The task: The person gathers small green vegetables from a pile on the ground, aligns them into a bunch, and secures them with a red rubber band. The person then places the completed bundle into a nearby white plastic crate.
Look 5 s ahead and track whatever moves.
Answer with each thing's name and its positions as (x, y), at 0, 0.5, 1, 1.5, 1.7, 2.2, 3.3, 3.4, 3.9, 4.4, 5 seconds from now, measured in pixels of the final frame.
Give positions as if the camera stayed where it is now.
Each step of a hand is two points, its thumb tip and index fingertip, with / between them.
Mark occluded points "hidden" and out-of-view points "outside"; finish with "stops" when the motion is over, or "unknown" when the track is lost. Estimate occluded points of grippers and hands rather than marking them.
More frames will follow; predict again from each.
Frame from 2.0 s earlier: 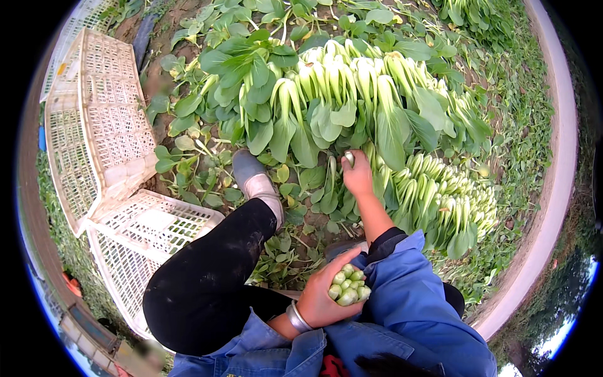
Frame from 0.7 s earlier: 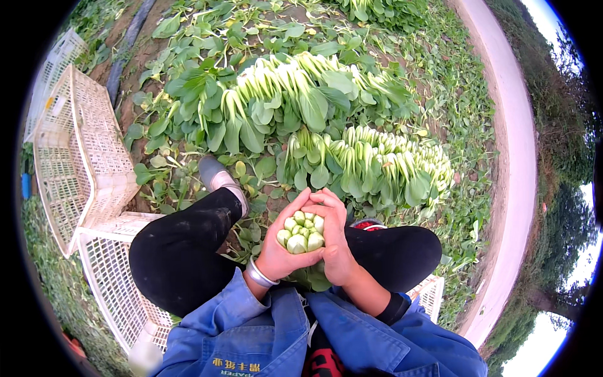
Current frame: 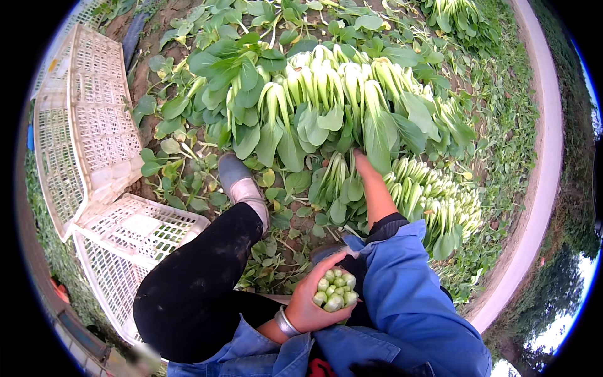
bunch of bok choy: (335, 289) (337, 290) (338, 296) (354, 352) outside outside (175, 358) (178, 360) (185, 348) outside (201, 372)
left hand: (353, 307)/(341, 255) (355, 304)/(344, 254) (354, 311)/(354, 272) (360, 359)/(378, 340) outside/(358, 365) unknown
right hand: (346, 146)/(354, 139) (344, 161)/(352, 157) (355, 258)/(357, 241) (382, 344)/(384, 330) (387, 369)/(400, 365) outside (356, 159)/(365, 156) (358, 158)/(366, 154) (276, 370)/(271, 349) outside/(230, 371) outside/(232, 370)

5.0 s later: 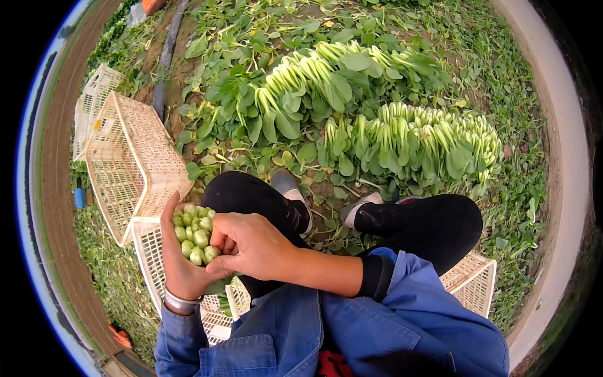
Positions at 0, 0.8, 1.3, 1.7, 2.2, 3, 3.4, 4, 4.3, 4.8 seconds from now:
bunch of bok choy: (196, 234) (188, 248) (188, 248) (187, 249) (195, 241) (189, 240) (202, 237) (204, 235) (223, 253) (231, 253)
left hand: (241, 264)/(178, 194) (221, 253)/(155, 227) (221, 252)/(155, 226) (219, 256)/(155, 226) (222, 253)/(163, 213) (221, 267)/(172, 205) (234, 260)/(177, 190) (222, 270)/(201, 188) (235, 261)/(230, 221) (248, 255)/(202, 206)
right hand: (210, 269)/(225, 247) (341, 126)/(348, 126) (353, 119)/(351, 122) (336, 147)/(347, 141) (340, 140)/(345, 135) (225, 253)/(218, 235) (227, 251)/(229, 236) (233, 244)/(238, 233) (255, 249)/(254, 243) (435, 183)/(429, 175)

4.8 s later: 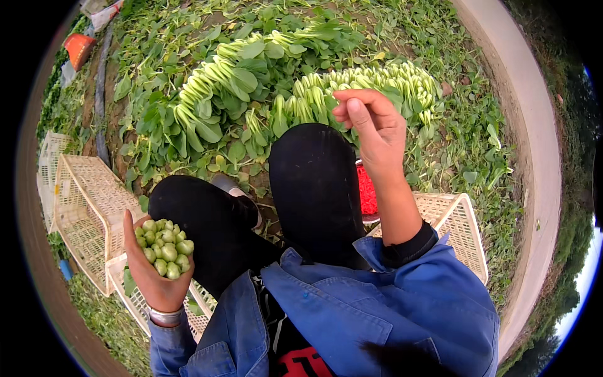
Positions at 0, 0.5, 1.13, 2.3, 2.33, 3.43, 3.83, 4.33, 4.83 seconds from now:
bunch of bok choy: (164, 248) (157, 246) (177, 244) (189, 241) (187, 238) (177, 239) (179, 263) (170, 258) (174, 310)
red rubber band: hidden hidden (167, 184) (159, 207) (154, 201) (178, 258) (171, 256) (163, 255) (178, 322)
left hand: (184, 249)/(129, 209) (180, 251)/(118, 217) (201, 243)/(132, 207) (210, 242)/(148, 207) (209, 242)/(153, 207) (201, 233)/(124, 212) (164, 257)/(149, 206) (156, 249)/(144, 227) (193, 314)/(159, 306)
right hand: (337, 123)/(328, 118) (356, 185)/(359, 183) (193, 170)/(174, 163) (156, 222)/(142, 210) (148, 233)/(139, 222) (203, 277)/(198, 274) (183, 215)/(170, 202) (169, 215)/(165, 213) (270, 142)/(272, 141)

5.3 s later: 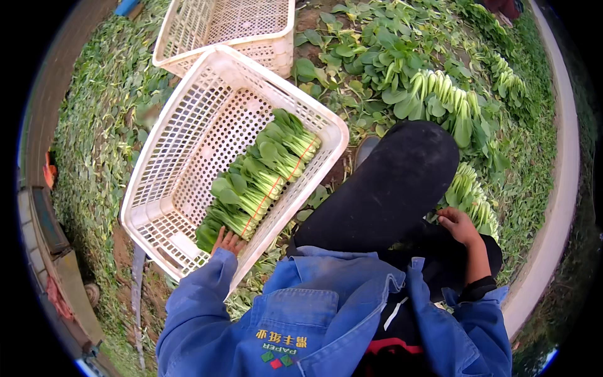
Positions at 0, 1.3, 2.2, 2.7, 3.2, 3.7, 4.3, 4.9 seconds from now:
bunch of bok choy: hidden (431, 166) (440, 162) (463, 162) (433, 159) (437, 179) (451, 172) (453, 188)
left hand: (236, 250)/(243, 241) (441, 175)/(433, 167) (451, 164)/(446, 150) (472, 177)/(472, 152) (444, 168)/(437, 157) (442, 188)/(444, 177) (459, 187)/(462, 177) (456, 207)/(470, 190)
right hand: (439, 218)/(438, 214) (421, 149)/(428, 149) (442, 168)/(451, 161) (476, 185)/(483, 177) (438, 157)/(437, 158) (431, 160)/(439, 163) (468, 175)/(471, 166) (474, 186)/(474, 177)

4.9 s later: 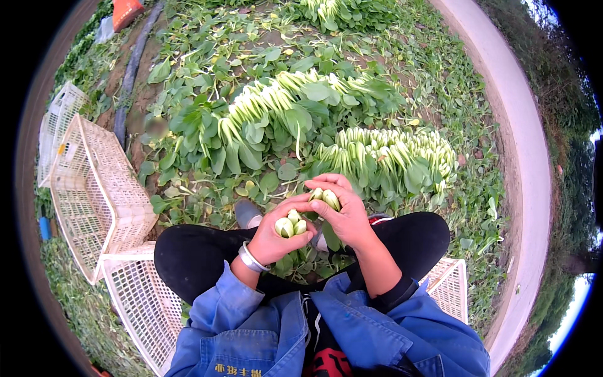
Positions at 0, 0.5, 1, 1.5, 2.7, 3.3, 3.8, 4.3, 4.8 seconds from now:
bunch of bok choy: (290, 225) (279, 205) (290, 209) (292, 218) (288, 254) (288, 267) (296, 249) (289, 216) (311, 226)
left hand: (310, 237)/(315, 205) (293, 223)/(280, 192) (309, 214)/(294, 197) (309, 223)/(299, 203) (302, 259)/(301, 237) (313, 276)/(306, 250) (315, 267)/(303, 202) (312, 228)/(307, 196) (326, 237)/(322, 209)
right hand: (312, 201)/(310, 188) (291, 214)/(291, 181) (356, 148)/(364, 144) (351, 147)/(362, 145) (345, 224)/(350, 202) (303, 255)/(292, 213) (303, 265)/(299, 221) (333, 162)/(336, 158) (347, 160)/(358, 158)

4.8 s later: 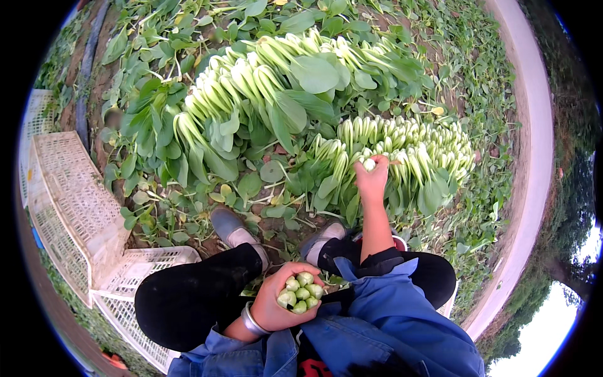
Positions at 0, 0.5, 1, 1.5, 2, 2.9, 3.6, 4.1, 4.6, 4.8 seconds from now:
bunch of bok choy: (301, 292) (299, 284) (280, 342) (265, 376) outside (156, 359) (152, 354) (150, 350) (150, 341) (148, 342)
left hand: (318, 305)/(315, 271) (312, 296)/(315, 259) (302, 352)/(304, 326) (299, 376)/(286, 365) outside (175, 353)/(133, 334) (177, 352)/(132, 333) (187, 368)/(136, 327) (180, 356)/(142, 324) (175, 362)/(144, 323)
right hand: (353, 159)/(368, 157) (332, 217)/(335, 207) (318, 337)/(322, 304) outside/(309, 365) outside (351, 147)/(355, 143) (350, 167)/(360, 159) (189, 362)/(191, 346) (189, 348)/(187, 343) (178, 352)/(179, 337)

